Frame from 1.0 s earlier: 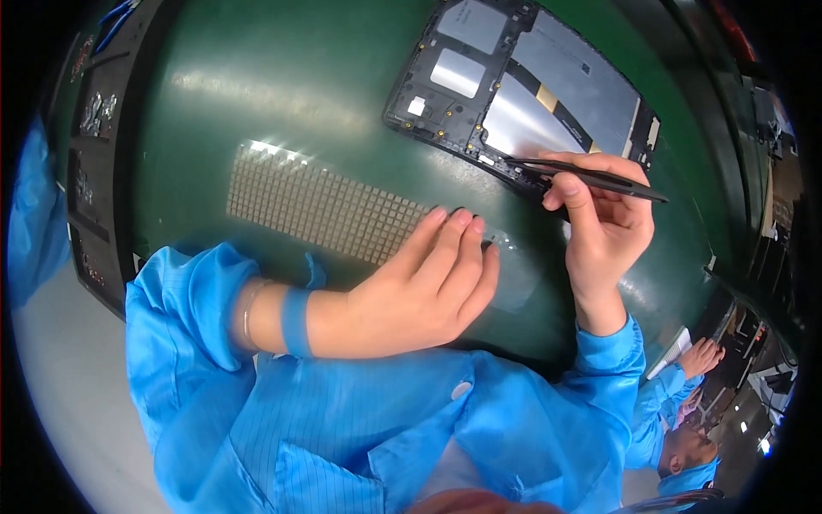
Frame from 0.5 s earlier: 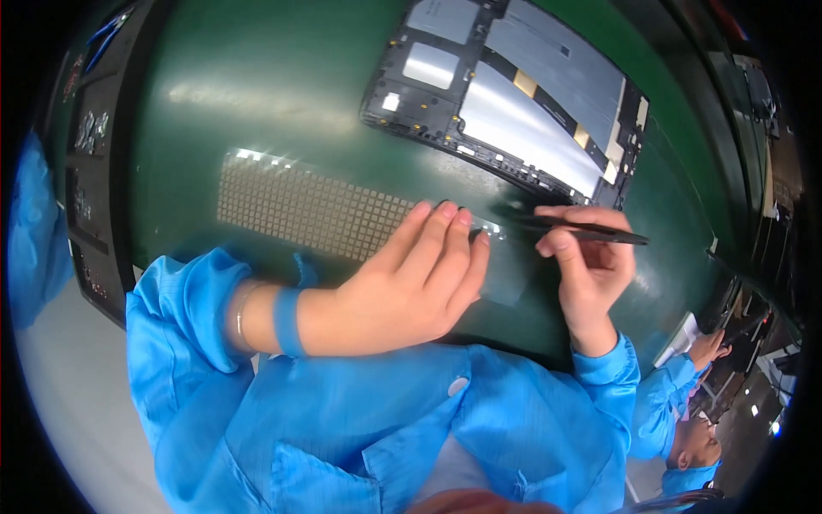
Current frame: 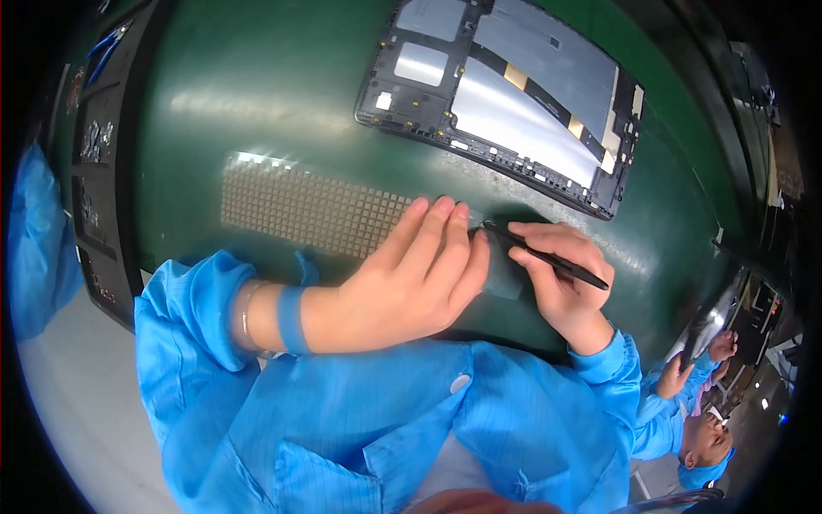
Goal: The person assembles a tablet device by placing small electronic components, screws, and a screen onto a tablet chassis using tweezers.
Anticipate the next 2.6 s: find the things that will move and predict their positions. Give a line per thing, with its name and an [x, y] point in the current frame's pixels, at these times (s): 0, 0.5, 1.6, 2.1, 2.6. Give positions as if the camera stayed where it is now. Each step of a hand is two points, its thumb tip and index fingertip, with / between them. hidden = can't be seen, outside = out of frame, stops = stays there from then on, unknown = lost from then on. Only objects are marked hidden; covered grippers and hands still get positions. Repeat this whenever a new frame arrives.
black tweezers: [547, 256] [586, 159] [560, 169] [577, 206] [541, 216]
right hand: [515, 252]/[536, 239] [559, 164]/[577, 140] [525, 171]/[539, 146] [549, 212]/[566, 188] [511, 222]/[525, 201]

